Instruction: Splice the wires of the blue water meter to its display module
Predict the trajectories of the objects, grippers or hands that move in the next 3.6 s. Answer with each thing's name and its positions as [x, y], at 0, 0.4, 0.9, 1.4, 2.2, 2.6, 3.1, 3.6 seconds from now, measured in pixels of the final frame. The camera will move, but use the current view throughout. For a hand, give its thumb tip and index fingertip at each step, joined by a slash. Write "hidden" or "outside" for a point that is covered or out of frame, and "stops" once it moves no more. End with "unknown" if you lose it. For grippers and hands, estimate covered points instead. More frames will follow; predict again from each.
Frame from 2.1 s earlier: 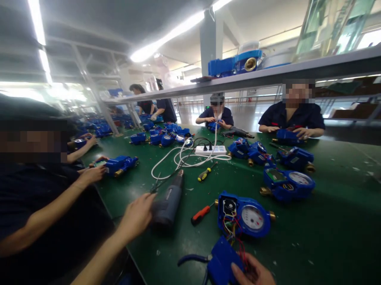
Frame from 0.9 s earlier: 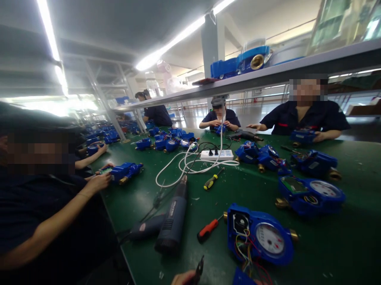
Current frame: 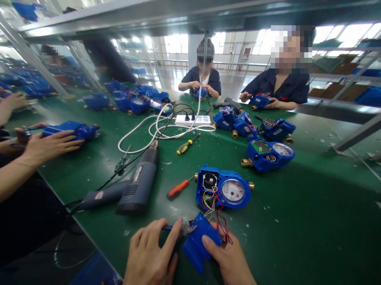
blue-handled cutting pliers: [178, 236] [179, 232] [179, 231] [179, 233] [179, 232] [178, 235] [175, 237] [169, 232]
left hand: [168, 244]/[180, 222] [172, 239]/[182, 218] [170, 239]/[182, 219] [168, 240]/[182, 221] [173, 237]/[182, 221] [173, 235]/[181, 222] [175, 237]/[183, 224] [168, 236]/[178, 223]

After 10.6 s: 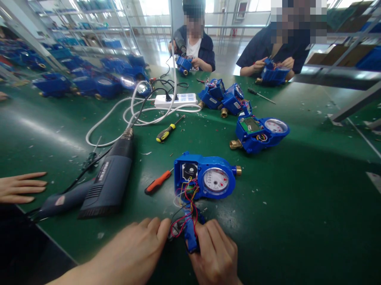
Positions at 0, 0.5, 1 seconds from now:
left hand: [136, 268]/[167, 233] [139, 262]/[164, 233] [133, 264]/[172, 216]

